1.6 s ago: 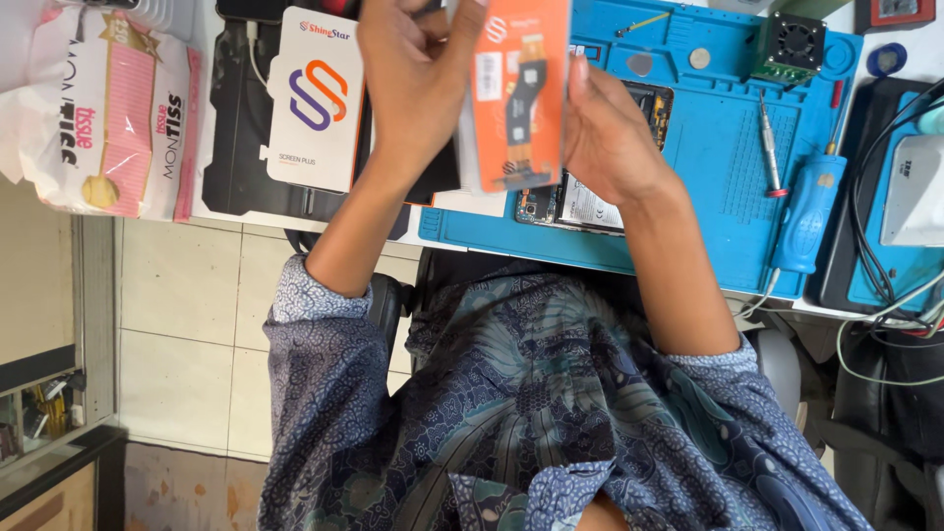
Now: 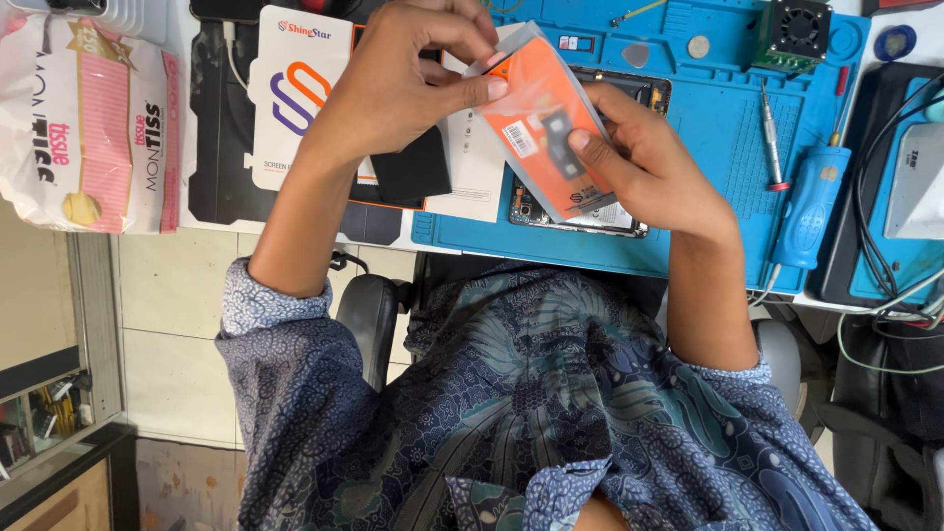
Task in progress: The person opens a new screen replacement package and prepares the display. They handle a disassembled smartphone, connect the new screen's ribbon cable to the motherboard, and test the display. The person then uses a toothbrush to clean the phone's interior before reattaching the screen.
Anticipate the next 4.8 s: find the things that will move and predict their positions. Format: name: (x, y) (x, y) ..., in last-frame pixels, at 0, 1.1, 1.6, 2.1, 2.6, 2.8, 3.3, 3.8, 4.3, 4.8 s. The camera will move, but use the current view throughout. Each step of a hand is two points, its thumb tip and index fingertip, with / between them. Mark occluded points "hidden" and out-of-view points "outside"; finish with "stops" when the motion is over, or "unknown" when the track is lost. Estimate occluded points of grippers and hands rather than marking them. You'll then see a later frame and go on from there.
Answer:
replacement phone screen with orange backing and ribbon cable: (549, 130) hidden hidden (621, 87) (639, 120) (635, 118) (700, 97) (717, 96) (712, 95) (709, 94)
translucent plastic sleeve: (543, 121) (460, 143) (412, 136) (345, 91) (292, 55) (291, 93) stops
orange and white ShingStar screen package: (381, 111) (381, 111) (381, 111) (353, 101) (341, 96) (336, 96) (327, 104) stops
small white logo card: (472, 136) (472, 136) (472, 136) (400, 123) (338, 113) (315, 109) (309, 121) stops
right hand: (574, 140)/(554, 110) (473, 144)/(465, 94) (630, 25)/(511, 27) (703, 55)/(598, 49) (664, 149)/(639, 102) (662, 145)/(636, 100) (759, 101)/(689, 75) (785, 95)/(701, 78) (776, 93)/(694, 79) (769, 90)/(690, 78)

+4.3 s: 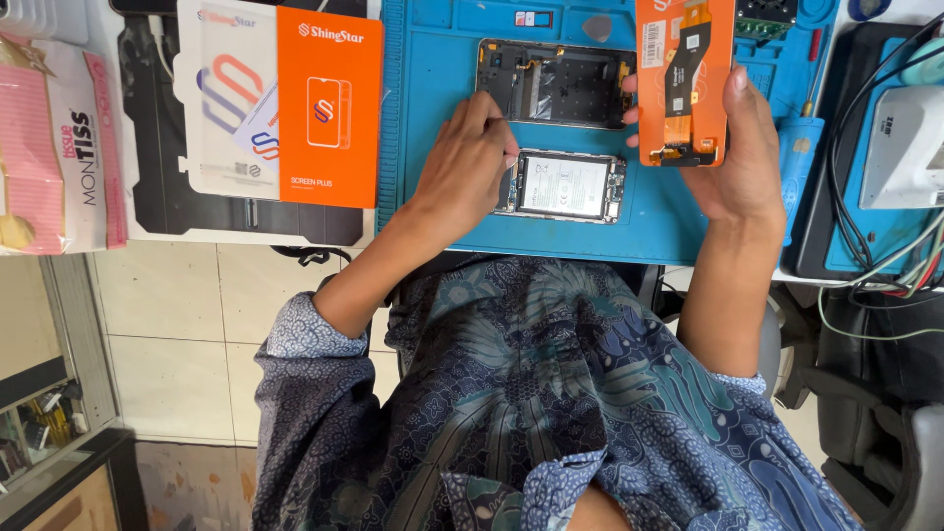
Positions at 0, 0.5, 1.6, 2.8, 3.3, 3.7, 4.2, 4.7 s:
left hand: (504, 161)/(506, 153) (495, 162)/(507, 149) (493, 181)/(512, 165) (507, 171)/(511, 160) (514, 194)/(519, 166) stops

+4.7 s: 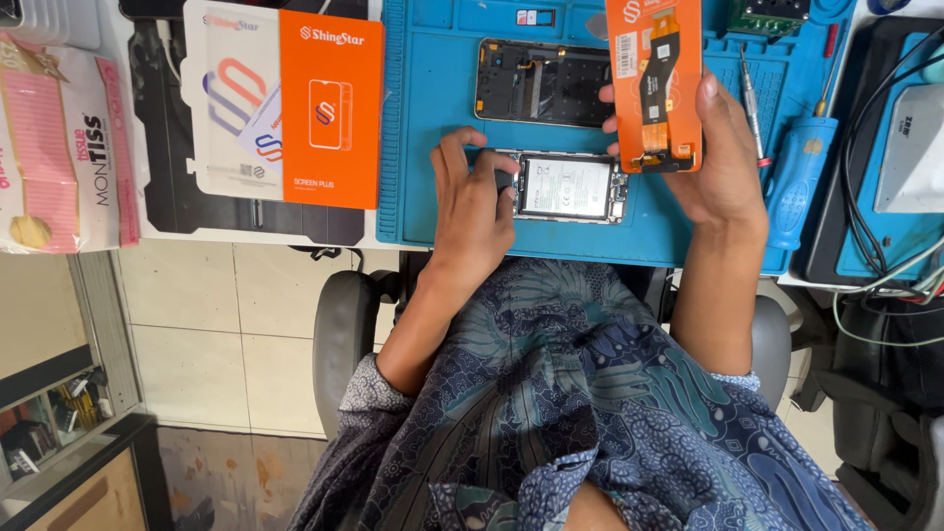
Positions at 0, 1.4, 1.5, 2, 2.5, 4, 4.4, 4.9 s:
replacement phone screen with orange backing and ribbon cable: (655, 83) (696, 108) (693, 110) (696, 116) (703, 129) stops
left hand: (504, 192)/(508, 168) (562, 174)/(582, 159) (592, 163)/(600, 158) (617, 158)/(621, 155) (618, 155)/(613, 153) (598, 150)/(606, 154) (608, 155)/(614, 153) (613, 160)/(614, 158)
right hand: (716, 78)/(646, 58) (747, 117)/(682, 96) (743, 121)/(676, 103) (749, 130)/(683, 112) (750, 147)/(692, 123) (758, 139)/(688, 125) (756, 140)/(685, 129) (760, 139)/(687, 120)

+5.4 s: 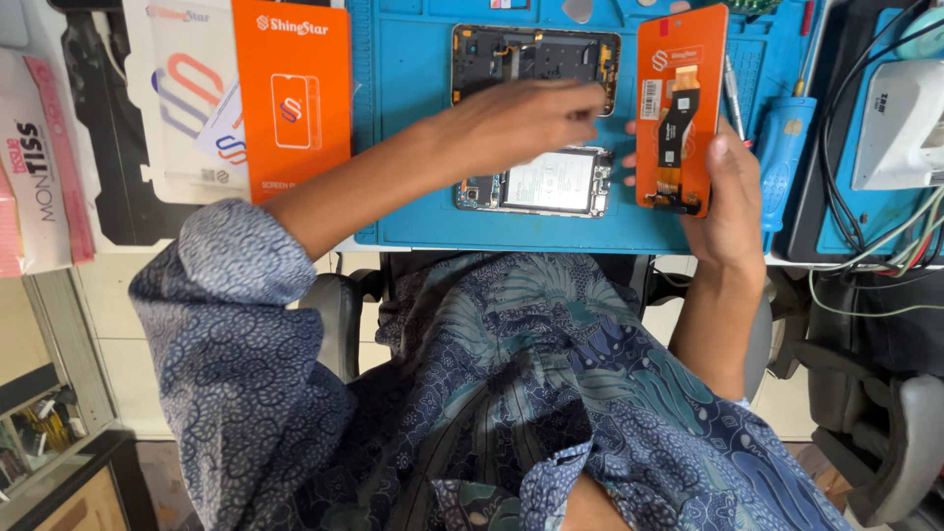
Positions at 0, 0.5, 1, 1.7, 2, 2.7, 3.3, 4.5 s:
replacement phone screen with orange backing and ribbon cable: (680, 109) (594, 112) (602, 162) (548, 130) (564, 154) (645, 190) (646, 189) (637, 187)
left hand: (573, 140)/(577, 133) (503, 151)/(531, 42) (534, 196)/(577, 68) (495, 169)/(493, 82) (458, 175)/(469, 122) (471, 190)/(479, 163) (480, 196)/(484, 173) (486, 202)/(490, 181)
right hand: (719, 138)/(664, 105) (653, 120)/(587, 110) (760, 125)/(588, 122) (545, 194)/(553, 76) (570, 215)/(560, 106) (631, 239)/(641, 140) (636, 243)/(644, 144) (630, 246)/(635, 142)

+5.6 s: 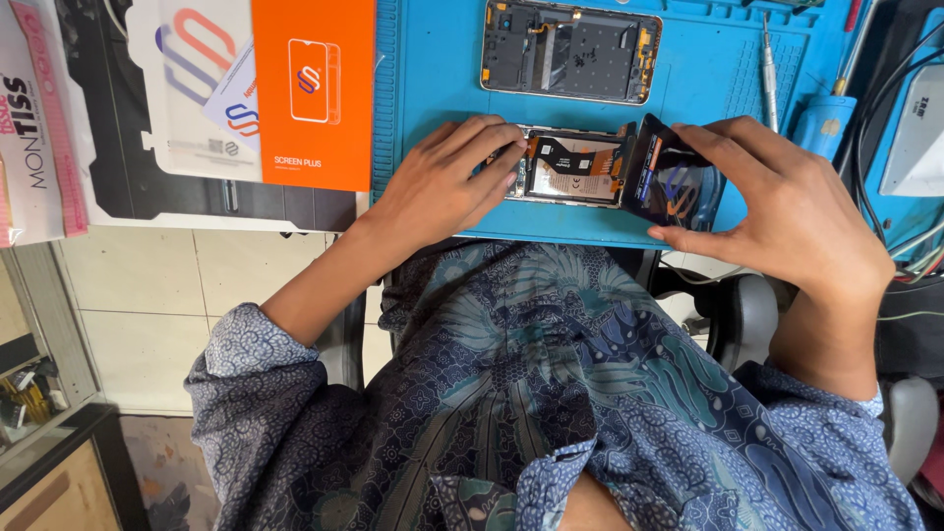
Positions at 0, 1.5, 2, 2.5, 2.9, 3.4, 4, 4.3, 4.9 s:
right hand: (660, 236)/(683, 127) (657, 237)/(676, 127) (656, 233)/(677, 124) (665, 232)/(691, 123) (678, 242)/(702, 136) (676, 244)/(698, 133) (669, 243)/(690, 131) (672, 244)/(691, 132) (676, 243)/(700, 133)

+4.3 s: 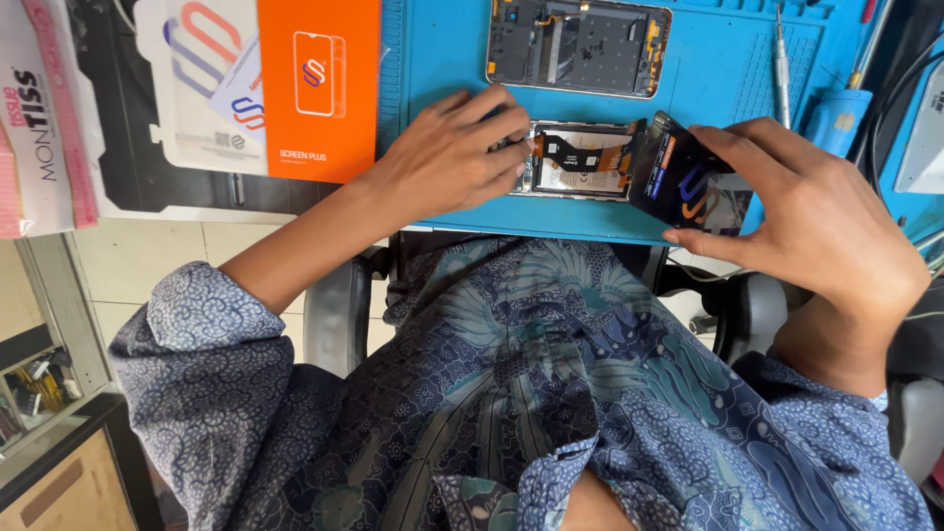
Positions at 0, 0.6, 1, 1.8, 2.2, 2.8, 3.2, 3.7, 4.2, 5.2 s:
replacement phone screen with orange backing and ribbon cable: (690, 177) (696, 177) (697, 175) (695, 178) (696, 180) (695, 182) (696, 180) (696, 181) (712, 176) (645, 164)
left hand: (516, 171)/(514, 154) (517, 182)/(520, 156) (516, 173)/(523, 162) (521, 179)/(518, 157) (526, 174)/(510, 163) (521, 163)/(496, 167) (516, 168)/(518, 157) (519, 182)/(521, 147) (530, 204)/(519, 156) (503, 169)/(512, 155)
right hand: (678, 242)/(699, 129) (683, 242)/(709, 130) (686, 240)/(713, 128) (686, 243)/(710, 130) (684, 246)/(706, 134) (684, 247)/(703, 135) (687, 247)/(709, 133) (688, 248)/(710, 134) (701, 241)/(732, 123) (642, 231)/(648, 109)

